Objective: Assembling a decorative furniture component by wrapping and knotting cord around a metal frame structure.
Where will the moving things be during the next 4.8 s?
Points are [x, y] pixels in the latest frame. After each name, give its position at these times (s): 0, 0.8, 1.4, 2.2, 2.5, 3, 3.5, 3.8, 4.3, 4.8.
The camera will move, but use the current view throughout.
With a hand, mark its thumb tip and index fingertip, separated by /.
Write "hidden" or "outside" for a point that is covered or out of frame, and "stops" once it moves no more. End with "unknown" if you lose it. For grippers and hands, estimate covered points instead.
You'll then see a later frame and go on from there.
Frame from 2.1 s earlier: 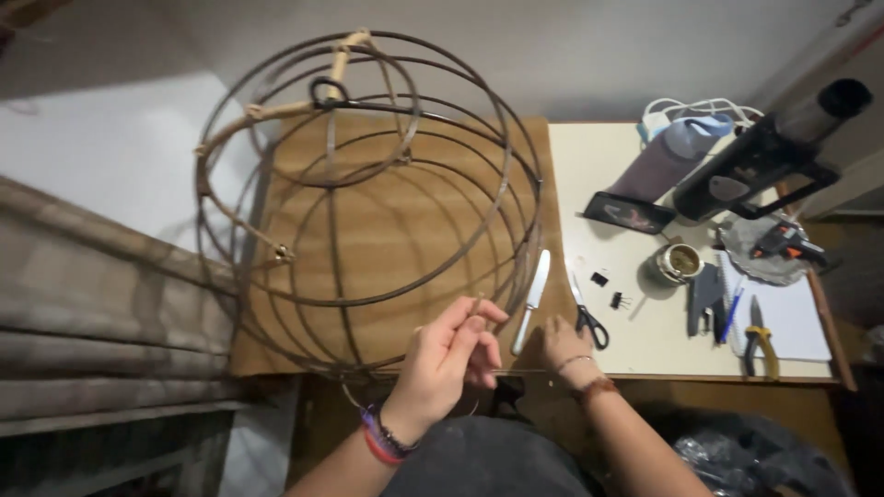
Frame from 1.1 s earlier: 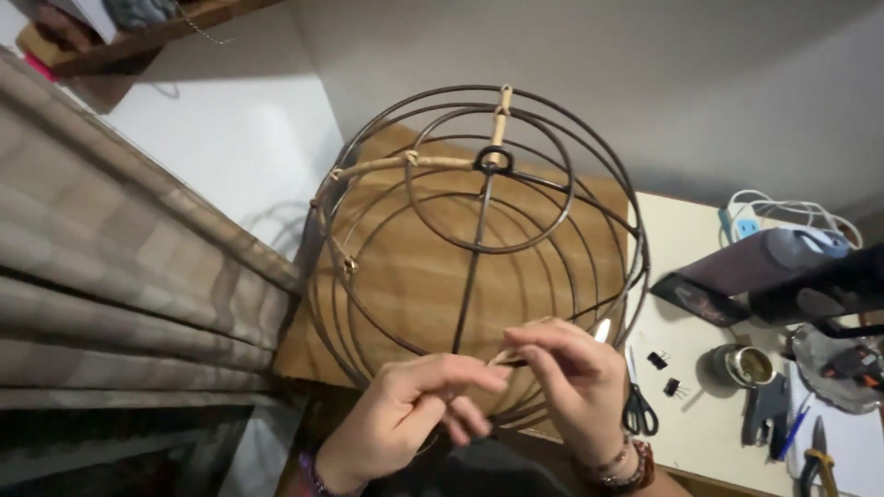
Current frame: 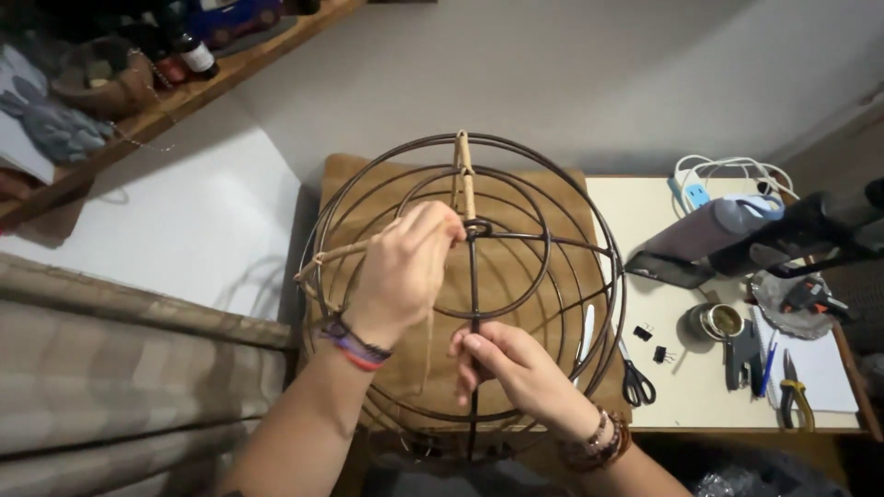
round dark metal wire frame: [463, 283] [488, 296] [492, 289] [479, 306] [476, 302] [480, 301] [481, 297] [482, 295] [482, 297] [477, 300]
long loose tan cord: [427, 338] [469, 347] [450, 351] [479, 368] [479, 368] [466, 356] [455, 350] [460, 349] [453, 356] [470, 367]
left hand: [451, 225]/[459, 234] [491, 253]/[500, 260] [481, 250]/[495, 254] [507, 275]/[520, 273] [502, 275]/[513, 261] [497, 279]/[516, 258] [499, 280]/[510, 266] [504, 288]/[512, 263] [487, 274]/[503, 270] [492, 287]/[494, 288]
right hand: [468, 336]/[452, 359] [508, 368]/[517, 399] [508, 366]/[510, 395] [508, 367]/[504, 313] [520, 329]/[503, 277] [516, 314]/[503, 283] [513, 324]/[501, 287] [512, 324]/[503, 287] [518, 320]/[495, 287] [511, 335]/[497, 290]

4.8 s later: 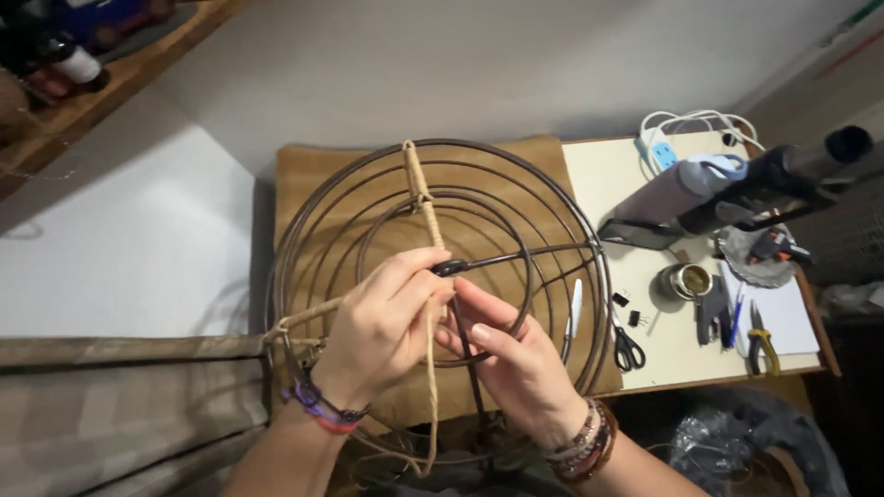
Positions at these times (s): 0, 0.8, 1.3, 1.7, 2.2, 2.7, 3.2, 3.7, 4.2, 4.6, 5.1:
long loose tan cord: [431, 373] [410, 371] [369, 383] [400, 379] [413, 379] [404, 380] [413, 380] [335, 374] [393, 401] [449, 372] [434, 372]
left hand: [444, 289]/[448, 288] [442, 295]/[455, 280] [411, 320]/[441, 306] [431, 313]/[443, 296] [431, 306]/[459, 287] [426, 302]/[449, 289] [426, 304]/[455, 290] [375, 356]/[406, 331] [416, 351]/[413, 347] [353, 366]/[381, 348] [377, 306]/[420, 311]

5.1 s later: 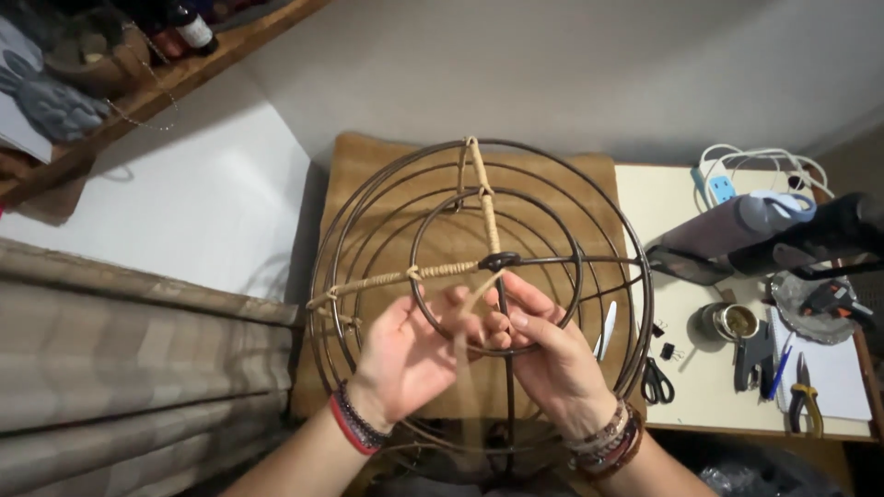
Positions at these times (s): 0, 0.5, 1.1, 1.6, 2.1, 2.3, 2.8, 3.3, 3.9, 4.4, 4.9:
long loose tan cord: [464, 359] [454, 364] [439, 287] [460, 366] [425, 369] [421, 368] [437, 359] [406, 343] [412, 346] [533, 280] [442, 338]
left hand: [417, 288]/[459, 298] [414, 288]/[472, 310] [405, 345]/[393, 343] [441, 357]/[448, 326] [422, 382]/[419, 384] [421, 405]/[403, 383] [441, 330]/[462, 302] [486, 276]/[487, 278] [520, 277]/[512, 288] [493, 325]/[492, 298] [538, 284]/[532, 280]

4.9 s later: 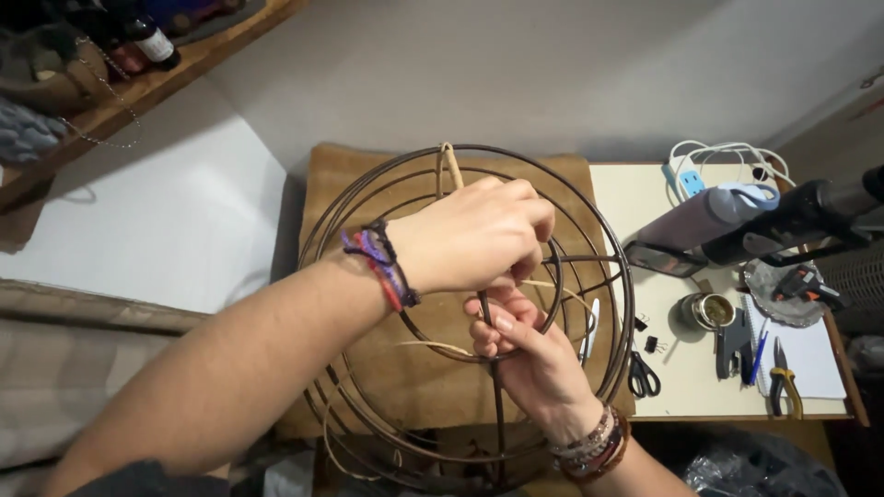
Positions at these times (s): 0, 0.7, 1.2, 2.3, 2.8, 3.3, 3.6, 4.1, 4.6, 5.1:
long loose tan cord: [421, 345] [423, 346] [427, 343] [504, 319] [515, 333] [537, 365] [551, 328] [549, 260] [524, 266] [528, 330]
left hand: [514, 285]/[508, 281] [538, 294]/[513, 288] [463, 278]/[441, 307] [459, 330]/[450, 330] [458, 326]/[446, 323] [457, 326]/[441, 327] [458, 334]/[439, 328] [464, 336]/[431, 330] [462, 356]/[423, 337] [449, 335]/[428, 346]
right hand: [499, 320]/[485, 296] [495, 319]/[484, 305] [493, 320]/[483, 300] [571, 343]/[570, 347] [577, 323]/[566, 341] [651, 391]/[613, 413] [609, 327]/[601, 275] [562, 257]/[556, 254] [524, 267]/[538, 239] [632, 346]/[625, 336]

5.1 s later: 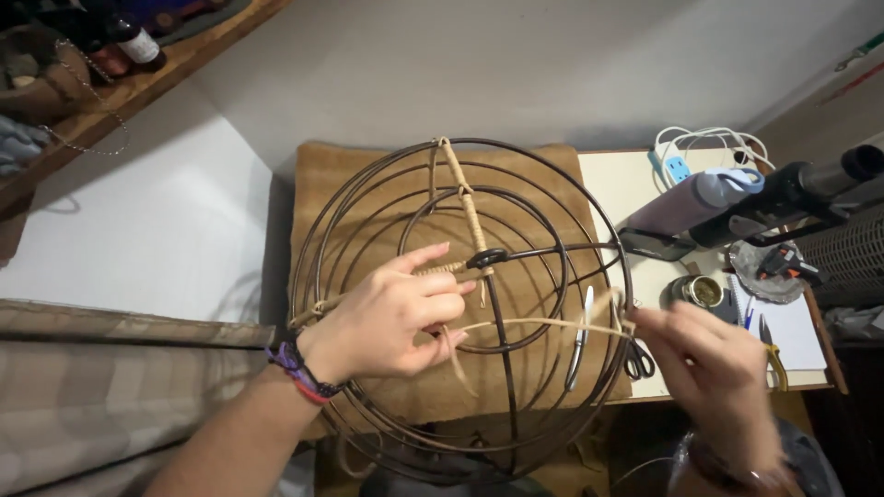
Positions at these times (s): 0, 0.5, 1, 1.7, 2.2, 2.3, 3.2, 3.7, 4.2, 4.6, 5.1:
long loose tan cord: [539, 322] [533, 330] [595, 232] [534, 280] [526, 287] [521, 286] [511, 327] [510, 325] [510, 341] [504, 330] [512, 339]
left hand: [461, 331]/[441, 343] [475, 330]/[463, 339] [486, 335]/[480, 327] [478, 272]/[515, 256] [498, 263]/[495, 271] [511, 258]/[510, 257] [464, 350]/[440, 353] [443, 309]/[436, 327] [449, 325]/[466, 338] [508, 278]/[507, 260] [548, 251]/[548, 248]
right hand: [639, 331]/[632, 322] [610, 319]/[613, 342] [486, 294]/[467, 293] [537, 273]/[527, 283] [553, 265]/[535, 278] [554, 268]/[540, 285] [560, 292]/[547, 312] [513, 318]/[487, 326] [496, 299]/[484, 306] [566, 275]/[550, 281] [557, 278]/[544, 278]

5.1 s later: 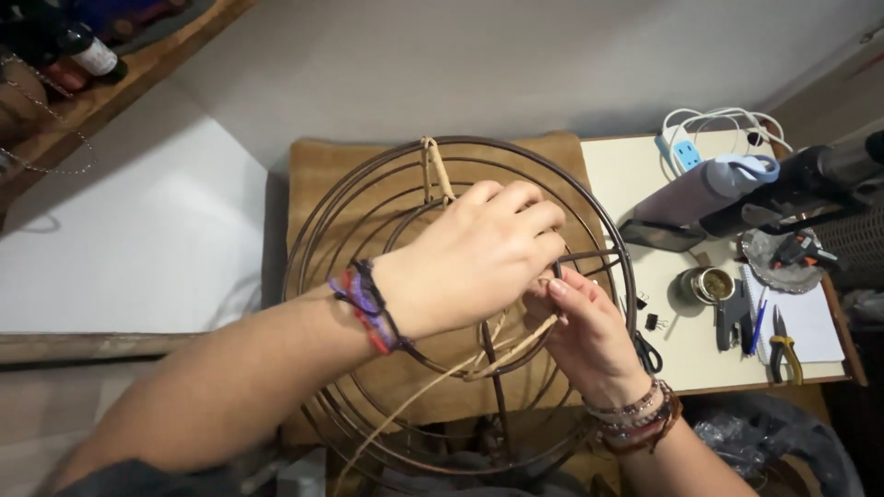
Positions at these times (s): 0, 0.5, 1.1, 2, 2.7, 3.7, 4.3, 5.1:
round dark metal wire frame: [460, 298] [460, 298] [460, 298] [445, 289] [452, 294] [462, 298] stops
long loose tan cord: [504, 352] [502, 349] [499, 359] [486, 340] [501, 344] [514, 368] [509, 327] [484, 358]
left hand: [541, 259]/[542, 255] [552, 302]/[528, 297] [465, 369]/[423, 366] [446, 350]/[436, 341] [470, 354]/[499, 356] [488, 374]/[512, 357] [500, 360]/[499, 300] [539, 310]/[521, 296]
right hand: [552, 285]/[539, 285] [558, 281]/[537, 306] [588, 284]/[495, 313] [497, 314]/[485, 298] [481, 315]/[473, 325] [495, 284]/[493, 288] [536, 280]/[540, 300] [548, 289]/[538, 301]

